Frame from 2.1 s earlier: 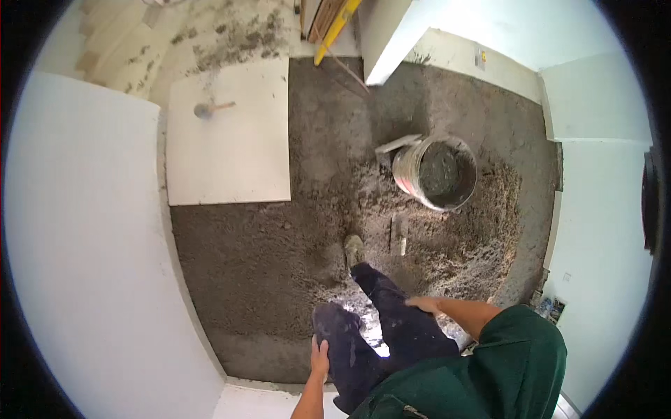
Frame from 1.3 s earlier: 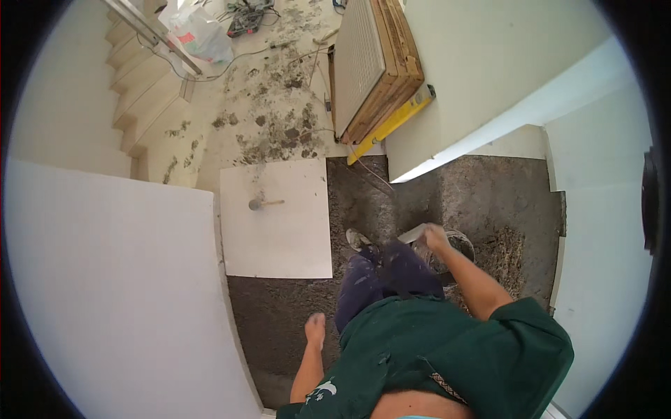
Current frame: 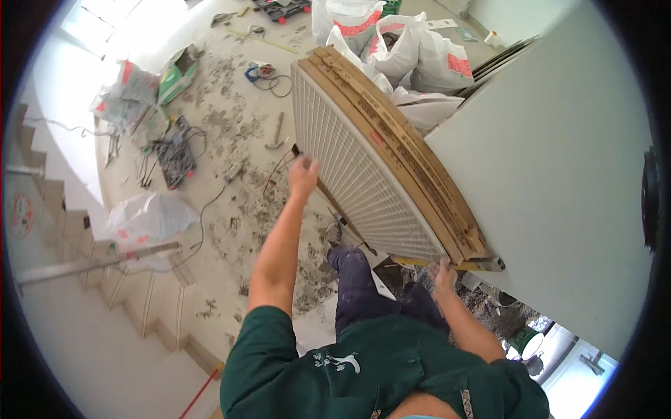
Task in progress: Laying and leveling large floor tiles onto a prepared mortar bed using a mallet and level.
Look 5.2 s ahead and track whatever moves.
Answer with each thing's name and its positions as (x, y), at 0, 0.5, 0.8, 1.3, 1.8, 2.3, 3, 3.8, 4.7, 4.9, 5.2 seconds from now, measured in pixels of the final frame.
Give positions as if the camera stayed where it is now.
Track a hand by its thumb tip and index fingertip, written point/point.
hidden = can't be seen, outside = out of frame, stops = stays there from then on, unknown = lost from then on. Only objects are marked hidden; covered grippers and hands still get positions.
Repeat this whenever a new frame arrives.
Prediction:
large cream floor tile: (351, 173) (349, 161) (351, 166) (327, 200) (316, 228) (359, 305) (444, 370) (481, 399) (484, 391) (483, 389) (484, 385)
left hand: (317, 162)/(308, 158) (311, 68)/(300, 65) (300, 67)/(291, 67) (225, 79)/(241, 85) (212, 102)/(232, 109) (143, 199)/(170, 208) outside outside (507, 415)/(508, 410) (509, 409)/(509, 405) (512, 405)/(512, 402)
right hand: (445, 256)/(438, 259) (449, 272)/(442, 275) (445, 268)/(440, 274) (413, 286)/(402, 289) (367, 287)/(375, 301) (444, 330)/(449, 339) (528, 331)/(533, 331) (521, 308)/(530, 294) (479, 352)/(483, 339) (474, 355)/(476, 343) (477, 351)/(476, 338)

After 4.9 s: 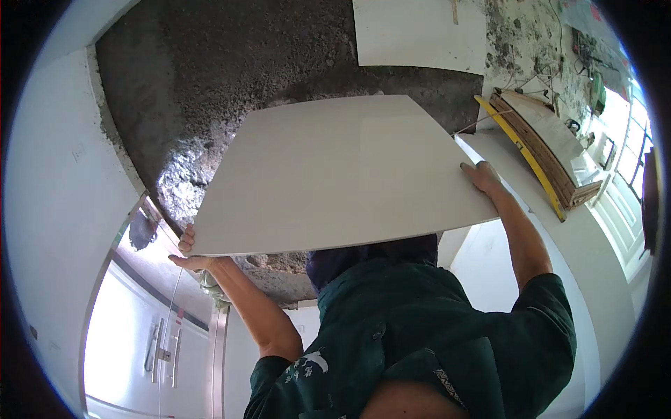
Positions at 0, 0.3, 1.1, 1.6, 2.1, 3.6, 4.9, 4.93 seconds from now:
large cream floor tile: (335, 171) (338, 173) (356, 175) (344, 148) (299, 53) (268, 13) stops
left hand: (169, 254)/(190, 252) (176, 256)/(194, 254) (221, 188)/(217, 200) (188, 184)/(187, 187) (166, 122)/(172, 132) (171, 68)/(177, 73) (183, 54)/(189, 61) (182, 54)/(188, 61)
right hand: (463, 165)/(476, 171) (460, 168)/(474, 170) (459, 137)/(463, 149) (442, 120)/(453, 140) (425, 36)/(430, 57) (374, 8)/(366, 19) stops

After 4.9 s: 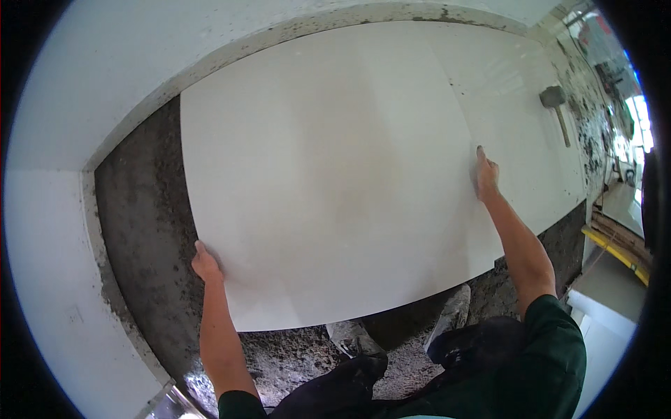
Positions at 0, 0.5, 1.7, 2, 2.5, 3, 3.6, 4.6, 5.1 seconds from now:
large cream floor tile: (333, 178) (327, 181) (330, 182) (329, 179) (331, 178) (330, 179) (325, 181) (318, 184) (312, 174)
left hand: (198, 239)/(210, 248) (192, 238)/(199, 248) (190, 240)/(199, 250) (190, 240)/(199, 250) (193, 237)/(202, 249) (220, 290)/(213, 292) (219, 295)/(218, 296) (215, 291)/(218, 295) (217, 290)/(207, 287)
right hand: (480, 145)/(477, 165) (460, 149)/(474, 170) (485, 254)/(473, 257) (485, 251)/(474, 254) (488, 253)/(475, 257) (488, 256)/(474, 261) (483, 254)/(469, 259) (468, 250)/(458, 262) (463, 253)/(457, 270)

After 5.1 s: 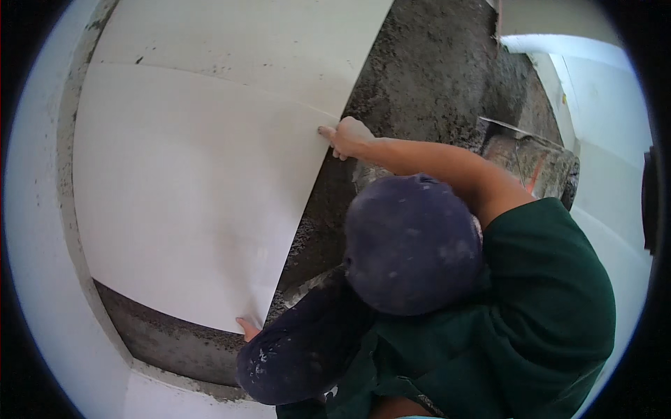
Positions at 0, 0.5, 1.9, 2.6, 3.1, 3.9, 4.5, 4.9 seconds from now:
large cream floor tile: (194, 189) (176, 197) (191, 186) stops
rubber mallet with wooden handle: hidden hidden outside (85, 110) (194, 144) (294, 194) (299, 203) (227, 202)
left hand: (237, 322)/(234, 325) (233, 300)/(230, 305) (247, 81)/(202, 82) (203, 168)/(169, 175) (212, 182)/(179, 189) unknown
right hand: (321, 130)/(336, 145) (320, 139)/(331, 140) outside (121, 126)/(131, 119) (239, 156)/(242, 152) (332, 190)/(329, 181) (340, 203)/(338, 193) (274, 190)/(277, 186)

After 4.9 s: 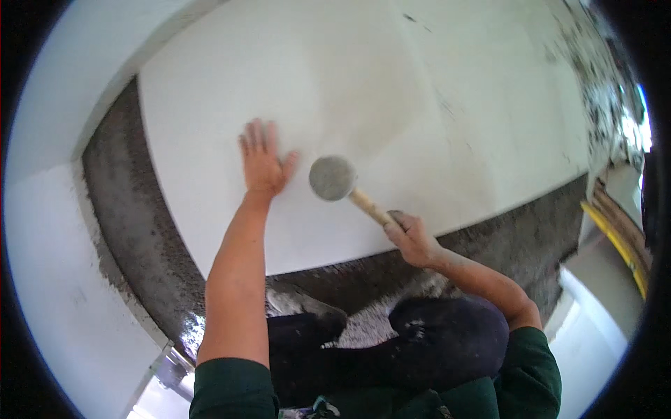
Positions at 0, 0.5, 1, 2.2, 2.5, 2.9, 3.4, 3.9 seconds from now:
rubber mallet with wooden handle: (352, 194) (229, 62) (153, 95) (162, 87) (163, 82) (169, 75) (162, 82) (185, 60)
left hand: (296, 154)/(269, 123) (295, 167)/(276, 125) (296, 167)/(283, 131) (302, 167)/(288, 132) unknown
right hand: (383, 223)/(381, 220) (252, 81)/(258, 94) (174, 109)/(186, 115) (178, 98)/(187, 107) (179, 95)/(189, 102) (178, 88)/(189, 95) (170, 93)/(182, 99) (194, 74)/(202, 86)

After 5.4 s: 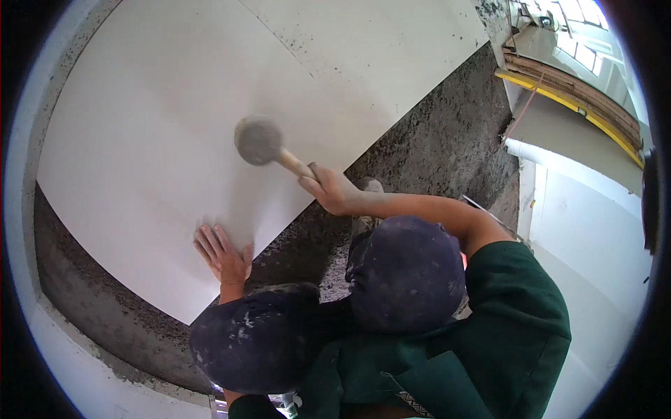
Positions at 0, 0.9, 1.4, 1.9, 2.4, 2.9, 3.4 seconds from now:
rubber mallet with wooden handle: (279, 154) (271, 168) (253, 166) (199, 101) (116, 152) (91, 213) (138, 269)
left hand: (247, 241)/(216, 224) (240, 243)/(209, 225) (241, 238)/(212, 222) (209, 235)/(174, 226) (205, 237)/(172, 228) (206, 234)/(173, 224) (207, 233)/(182, 223)
right hand: (295, 179)/(304, 180) (307, 195)/(314, 195) (284, 189)/(291, 190) (234, 127)/(246, 131) (140, 156)/(163, 161) (105, 214)/(123, 205) (151, 266)/(163, 254)

